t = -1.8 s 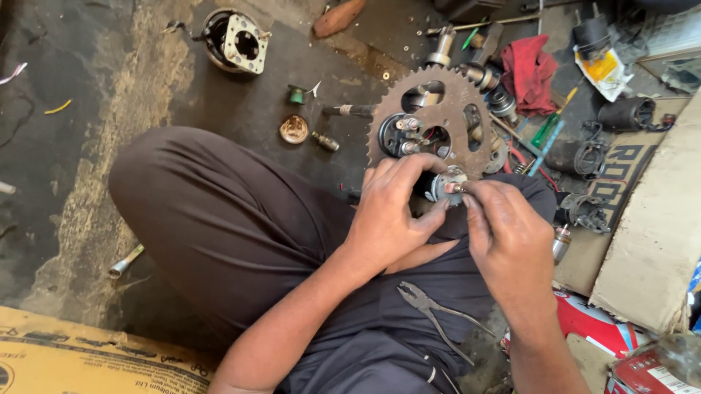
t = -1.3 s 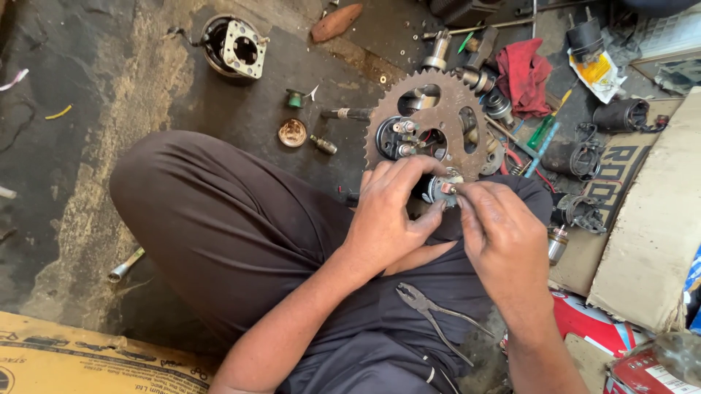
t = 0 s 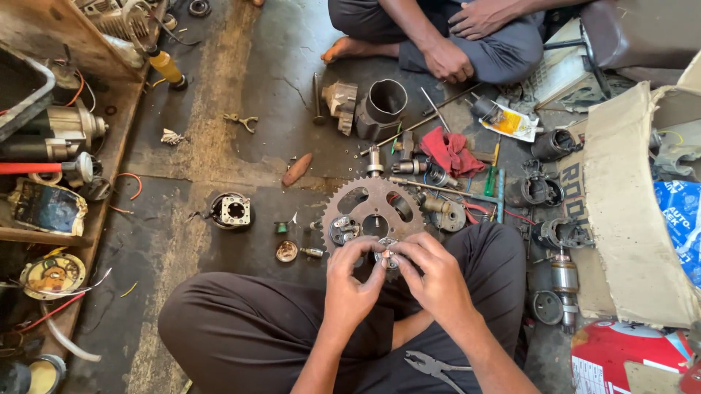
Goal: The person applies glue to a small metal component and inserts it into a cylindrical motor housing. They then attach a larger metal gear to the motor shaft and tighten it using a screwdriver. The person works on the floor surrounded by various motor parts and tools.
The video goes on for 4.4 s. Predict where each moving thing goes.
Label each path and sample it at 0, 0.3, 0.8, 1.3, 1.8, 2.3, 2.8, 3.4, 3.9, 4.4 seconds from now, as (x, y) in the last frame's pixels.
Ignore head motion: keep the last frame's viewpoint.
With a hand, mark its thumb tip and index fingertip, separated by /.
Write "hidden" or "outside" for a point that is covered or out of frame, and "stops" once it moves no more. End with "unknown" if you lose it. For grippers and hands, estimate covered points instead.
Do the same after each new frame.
left hand: (384, 262)/(378, 249) (383, 261)/(377, 250) (382, 264)/(376, 253) (385, 267)/(378, 254) (387, 266)/(382, 256) (388, 267)/(383, 256) (387, 267)/(382, 256) (392, 283)/(380, 255) stops

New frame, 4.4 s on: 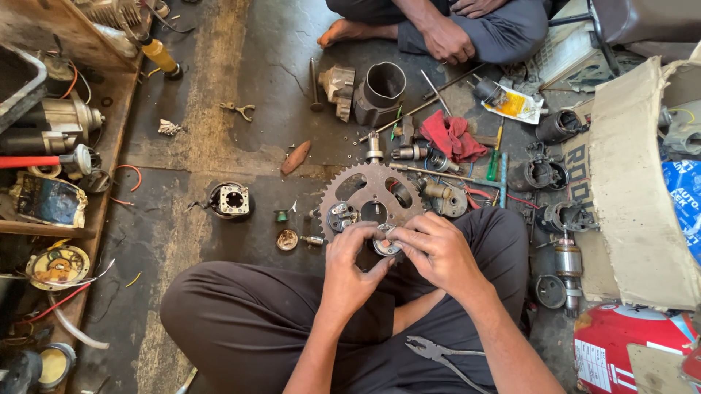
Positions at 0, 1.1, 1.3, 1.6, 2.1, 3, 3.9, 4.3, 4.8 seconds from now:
black cylindrical solenoid with silver end and copper contact: (384, 243) (384, 241) (383, 241) (382, 240) (381, 241) (384, 241) (411, 233) (435, 242) (432, 272)
left hand: (390, 261)/(378, 237) (389, 260)/(377, 238) (389, 260)/(378, 238) (388, 260)/(375, 239) (388, 260)/(376, 239) (389, 261)/(377, 238) (419, 264)/(406, 205) (431, 293)/(433, 193) (424, 317)/(424, 229)
right hand: (402, 248)/(392, 232) (400, 248)/(392, 231) (400, 248)/(392, 231) (397, 247)/(392, 231) (395, 246)/(392, 231) (394, 247)/(393, 229) (421, 261)/(433, 211) (443, 281)/(470, 220) (479, 290)/(472, 253)

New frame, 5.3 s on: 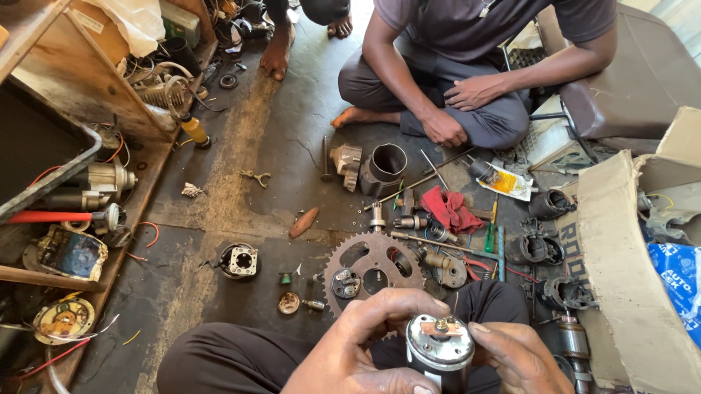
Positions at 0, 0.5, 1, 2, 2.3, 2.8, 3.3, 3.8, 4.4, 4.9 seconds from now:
black cylindrical solenoid with silver end and copper contact: (439, 348) (445, 341) (448, 360) (457, 367) (460, 367) (461, 376) (451, 375) (458, 372) (462, 364) (461, 346)
small metal spring: hidden hidden hidden hidden hidden hidden hidden hidden (489, 382) (496, 361)
left hand: (427, 393)/(434, 310) (439, 373)/(440, 300) (428, 392)/(436, 335) outside/(449, 332) outside/(452, 332) outside/(455, 357) outside/(433, 354) outside/(447, 347) (459, 393)/(439, 326) (464, 369)/(442, 319)
right hand: (489, 377)/(482, 331) (482, 368)/(495, 324) (501, 384)/(499, 357) (508, 392)/(508, 353) (510, 381)/(506, 345) (500, 390)/(513, 361) (512, 389)/(502, 389) (506, 393)/(516, 365) (489, 382)/(509, 338) (504, 365)/(517, 348)

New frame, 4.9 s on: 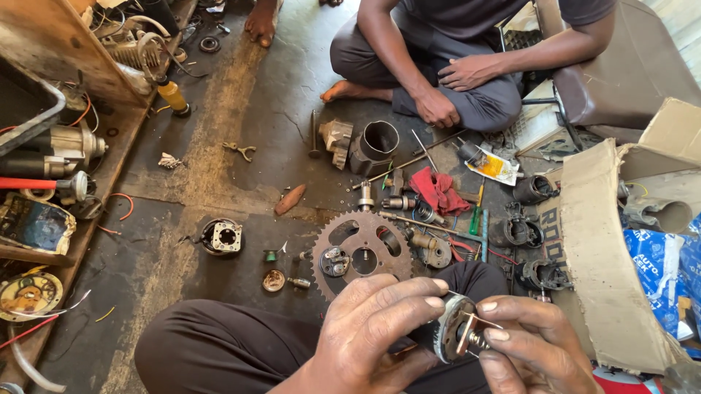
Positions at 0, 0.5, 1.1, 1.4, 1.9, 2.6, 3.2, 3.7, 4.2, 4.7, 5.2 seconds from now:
black cylindrical solenoid with silver end and copper contact: (445, 326) (449, 328) (452, 324) (445, 303) (417, 293) (456, 329) (471, 330) (477, 336) (488, 336) stops
small metal spring: (478, 340) (483, 338) (487, 335) (468, 299) hidden hidden hidden hidden hidden hidden hidden
small white glue bottle: hidden hidden hidden hidden hidden hidden (563, 244) (571, 314) (576, 311) (577, 310) (584, 312)
left hand: (448, 349)/(429, 301) (448, 347)/(438, 310) (445, 332)/(450, 313) (460, 339)/(441, 269) (422, 331)/(415, 262) (431, 366)/(449, 276) (470, 377)/(482, 297) (485, 370)/(493, 296) (492, 373)/(502, 299) stops
right hand: (484, 344)/(499, 327) (494, 338)/(505, 323) (491, 335)/(494, 314) (528, 330)/(522, 287) (427, 277)/(433, 265) (438, 301)/(439, 290) (548, 253)/(576, 238) (554, 321)/(579, 284) (567, 331)/(584, 288) (578, 328)/(584, 291) (580, 326)/(594, 288)

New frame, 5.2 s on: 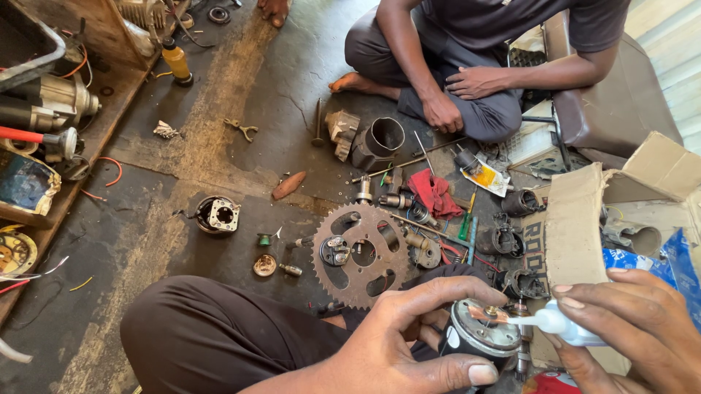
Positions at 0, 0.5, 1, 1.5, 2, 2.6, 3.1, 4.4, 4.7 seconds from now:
black cylindrical solenoid with silver end and copper contact: (482, 335) (481, 339) (482, 321) (478, 319) (479, 320) (476, 317) (464, 317) (389, 230) (380, 231)
small white glue bottle: (562, 324) (553, 322) (594, 328) (588, 347) (570, 335) (558, 328) (532, 323) (423, 248) (392, 257)
left hand: (488, 373)/(499, 303) (486, 374)/(500, 310) (486, 352)/(524, 359) (505, 362)/(530, 361) (492, 359)/(525, 368) (487, 344)/(525, 361) (464, 334)/(505, 360) (397, 254)/(393, 207) (384, 257)/(379, 204)
right hand: (556, 337)/(574, 302) (547, 337)/(562, 305) (567, 333)/(612, 309) (576, 358)/(599, 327) (564, 345)/(577, 315) (554, 338)/(563, 310) (538, 333)/(544, 301) (417, 249)/(427, 239) (387, 262)/(392, 245)

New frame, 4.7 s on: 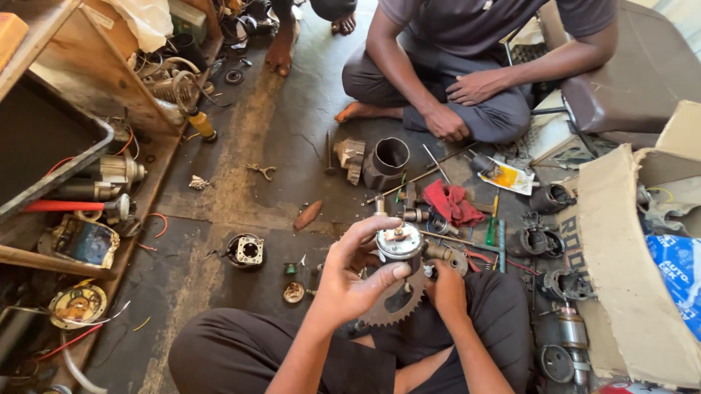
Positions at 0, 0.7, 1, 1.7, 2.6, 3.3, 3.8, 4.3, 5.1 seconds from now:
black cylindrical solenoid with silver end and copper contact: (399, 247) (406, 258) (402, 260) (407, 265) (411, 269) (399, 258) (391, 255) (389, 257) (401, 258)
black smartphone: hidden hidden hidden hidden hidden (563, 351) (527, 286) (535, 285) hidden
left hand: (406, 272)/(395, 221) (413, 285)/(395, 218) (413, 281)/(404, 232) (422, 291)/(390, 222) (424, 295)/(395, 230) (413, 280)/(379, 217) (409, 282)/(366, 215) (407, 285)/(363, 219) (418, 288)/(388, 225)
right hand: (425, 276)/(428, 258) (426, 282)/(424, 267) (425, 284)/(420, 262) (422, 289)/(431, 265) outside (534, 361)/(581, 341) (496, 306)/(559, 285) (500, 306)/(556, 282) (525, 376)/(566, 372)

